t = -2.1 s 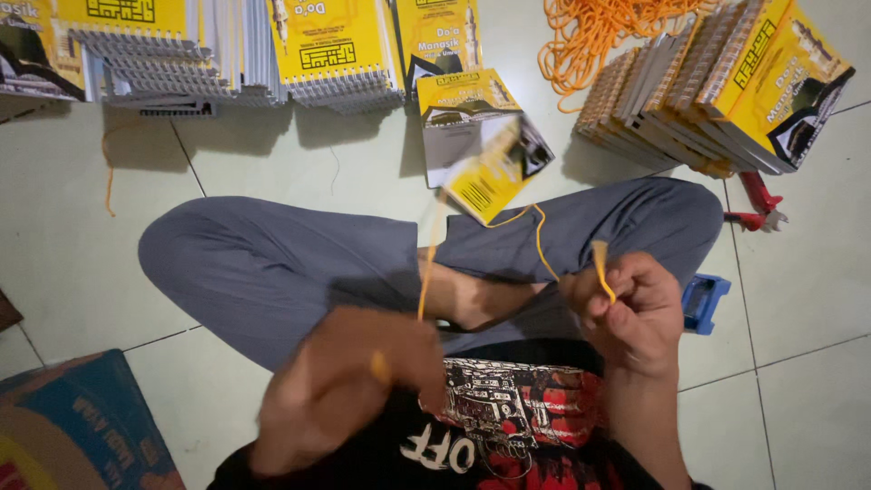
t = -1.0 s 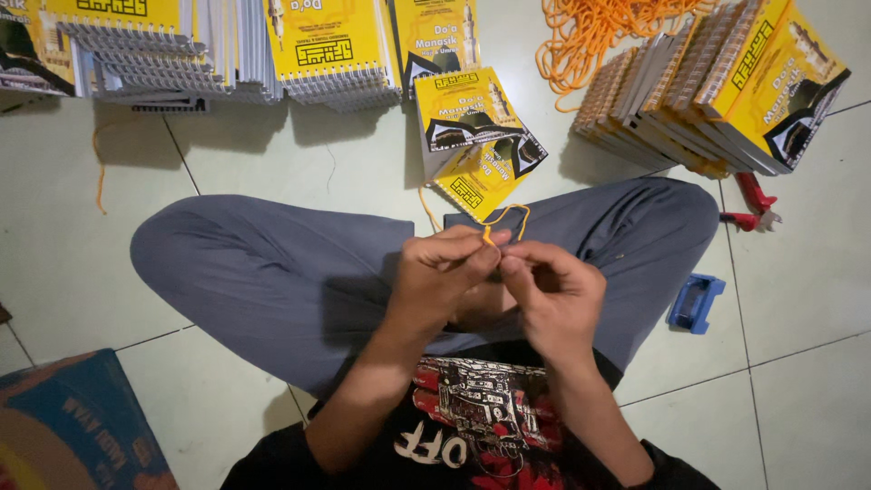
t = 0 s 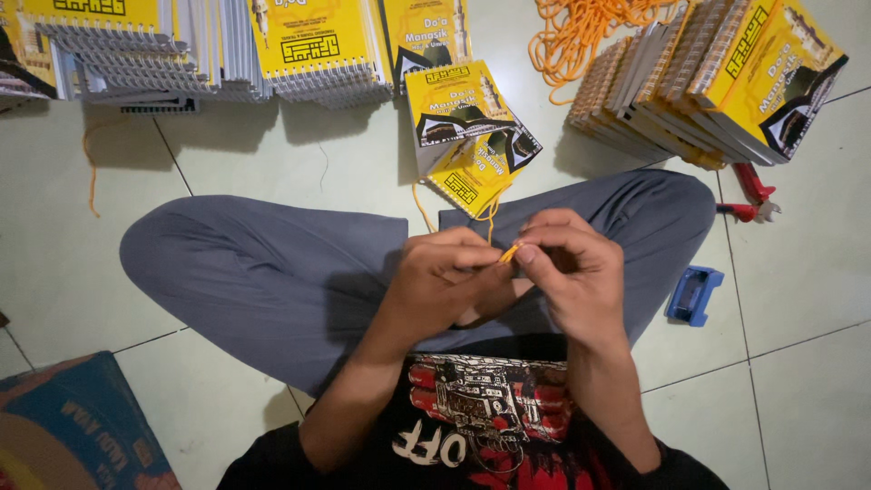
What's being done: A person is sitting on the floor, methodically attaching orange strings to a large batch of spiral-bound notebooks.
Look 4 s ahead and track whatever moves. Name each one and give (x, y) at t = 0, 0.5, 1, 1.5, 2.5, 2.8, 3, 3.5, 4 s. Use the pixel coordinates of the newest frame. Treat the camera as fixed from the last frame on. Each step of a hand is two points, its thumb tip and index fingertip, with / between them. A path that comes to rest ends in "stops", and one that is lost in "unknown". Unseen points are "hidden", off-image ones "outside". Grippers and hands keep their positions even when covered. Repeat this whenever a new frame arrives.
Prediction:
orange string: (508, 253) (485, 259) (486, 253) (483, 250) (485, 219) (492, 261) (496, 253) (515, 248) (502, 255)
left hand: (508, 279)/(512, 263) (500, 311)/(492, 324) (502, 303)/(497, 322) (499, 292)/(501, 309) (506, 270)/(520, 267) (507, 279)/(512, 273) (513, 273)/(506, 242) (518, 268)/(528, 259) (498, 254)/(509, 258)
right hand: (516, 254)/(520, 251) (509, 308)/(503, 302) (508, 306)/(504, 299) (515, 288)/(517, 285) (513, 262)/(513, 259) (511, 266)/(511, 272) (514, 258)/(519, 258) (523, 257)/(528, 241) (505, 261)/(513, 261)

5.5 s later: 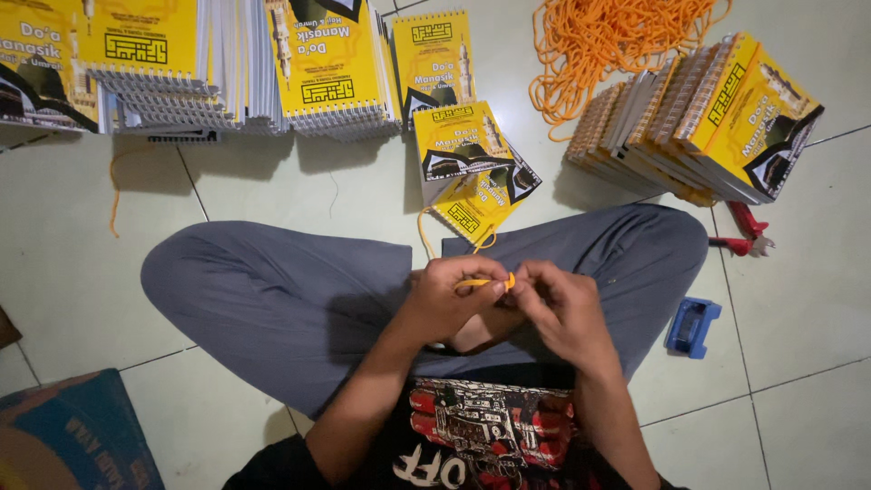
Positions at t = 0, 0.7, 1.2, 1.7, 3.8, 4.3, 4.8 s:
yellow spiral notebook: (483, 200) (483, 200) (483, 200) (483, 200) (413, 197) outside (585, 380)
orange string: (501, 282) (510, 272) (496, 282) (526, 273) hidden (637, 176) (629, 190)
left hand: (504, 298)/(508, 289) (511, 285)/(512, 277) (509, 296)/(512, 286) (515, 291)/(524, 286) (362, 176)/(375, 144) outside (564, 376)/(577, 333)
right hand: (521, 294)/(516, 292) (523, 278)/(522, 278) (521, 288)/(519, 291) (566, 264)/(560, 271) unknown

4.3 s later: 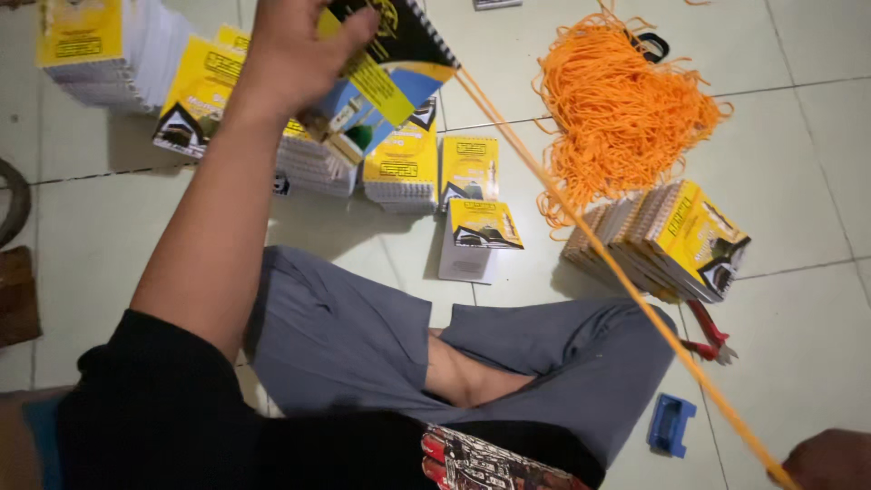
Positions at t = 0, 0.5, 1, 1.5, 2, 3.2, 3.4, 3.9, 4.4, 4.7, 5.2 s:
yellow spiral notebook: (381, 75) (595, 340) (555, 216) (636, 357) (621, 391) (611, 391) (610, 389) (597, 373) (571, 358) stops
orange string: (619, 276) (614, 275) (604, 271) (641, 339) (640, 345) (636, 362) (646, 363) (617, 329) (580, 321) (579, 330) (595, 317)
left hand: (379, 33)/(357, 13) (572, 348)/(582, 321) (561, 222)/(561, 213) (634, 352)/(614, 340) (618, 360)/(625, 346) (606, 363)/(615, 354) (616, 362)/(619, 359) (605, 342)/(604, 341) (564, 315)/(568, 319) (570, 319)/(572, 322) (576, 322)/(576, 323)

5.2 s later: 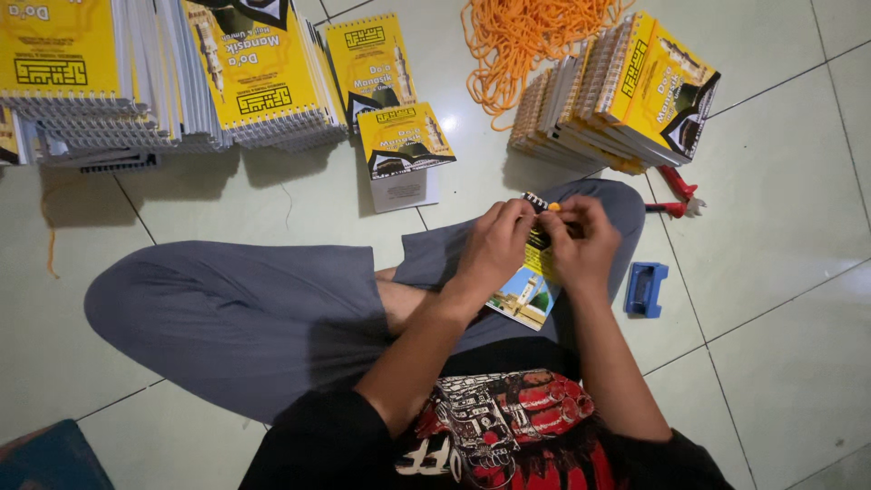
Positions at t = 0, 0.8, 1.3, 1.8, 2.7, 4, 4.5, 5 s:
yellow spiral notebook: (528, 269) (533, 273) (525, 274) (511, 253) (666, 69) (671, 104) (681, 91) (676, 90)
orange string: (551, 208) (536, 228) (519, 225) (528, 214) (649, 56) (644, 91) (654, 78) (650, 80)
stack of yellow notebooks with orange strings: (592, 102) (592, 102) (592, 102) (592, 102) (592, 102) (620, 125) (625, 112) (622, 110)
left hand: (531, 221)/(531, 221) (534, 230)/(536, 205) (520, 236)/(516, 211) (482, 222)/(473, 202) (492, 263)/(489, 251) (661, 39)/(596, 40) (673, 13)/(591, 33) (623, 30)/(573, 53)
right hand: (544, 221)/(565, 211) (547, 226)/(552, 229) (527, 243)/(538, 244) (544, 238)/(575, 203) (631, 125)/(657, 79) (691, 114)/(667, 113) (785, 89)/(678, 80) (748, 86)/(666, 82)

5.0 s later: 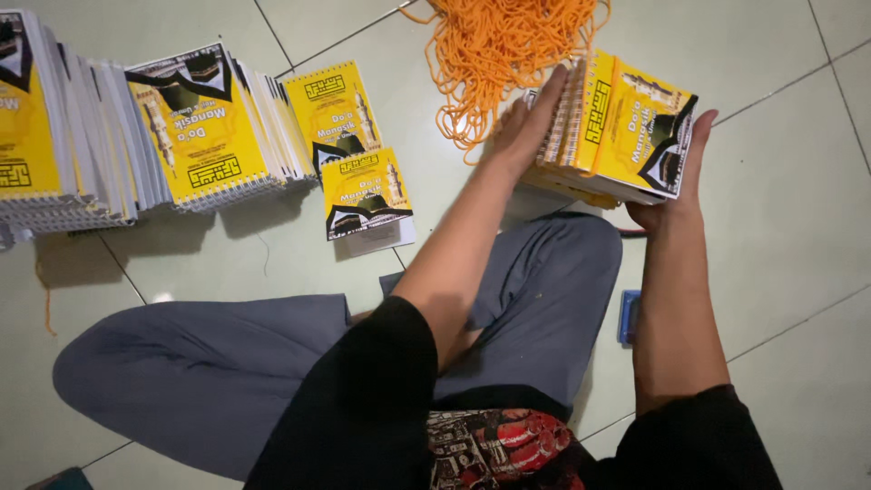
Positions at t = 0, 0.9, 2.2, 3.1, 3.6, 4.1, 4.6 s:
yellow spiral notebook: (366, 195) (374, 206) (391, 285) (344, 346) (282, 308) (315, 339) (336, 326)
orange string: hidden hidden (413, 183) (527, 318) (512, 304) (408, 337) (499, 337)
stack of yellow notebooks with orange strings: (592, 139) (563, 129) stops
left hand: (562, 77)/(531, 88) (363, 185)/(352, 142) (399, 301)/(388, 280) (352, 363)/(336, 348) (303, 324)/(290, 302) (323, 354)/(322, 325) (330, 335)/(332, 314)
right hand: (711, 119)/(630, 113) (658, 258)/(644, 270) (416, 201)/(423, 209) (705, 337)/(709, 357) (714, 344)/(713, 360) (642, 310)/(645, 304) (357, 307)/(352, 294)

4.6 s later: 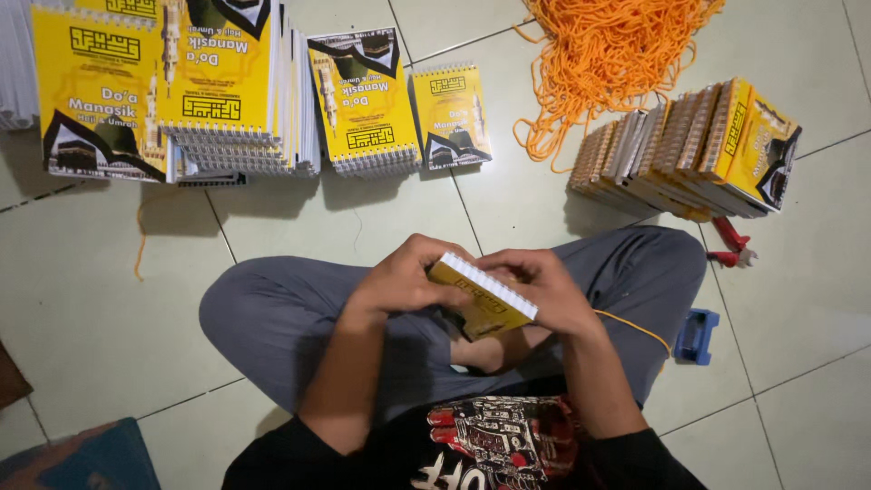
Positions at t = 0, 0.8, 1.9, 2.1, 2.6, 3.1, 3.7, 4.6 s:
yellow spiral notebook: (482, 297) (477, 284) (454, 268) (456, 273) (467, 270) (475, 264) stops
orange string: (630, 324) (652, 336) (495, 245) (497, 246) (488, 234) (514, 238) (532, 240) (529, 236)
left hand: (470, 305)/(471, 288) (469, 281)/(474, 268) (418, 236)/(442, 224) (421, 241)/(445, 225) (438, 241)/(458, 222) (451, 243)/(470, 226) (458, 240)/(467, 232) (465, 246)/(469, 240)
right hand: (488, 286)/(477, 275) (526, 276)/(521, 271) (513, 252)/(524, 259) (515, 248)/(528, 255) (502, 242)/(521, 250) (510, 275)/(508, 211) (538, 249)/(551, 230) (555, 252)/(544, 234)

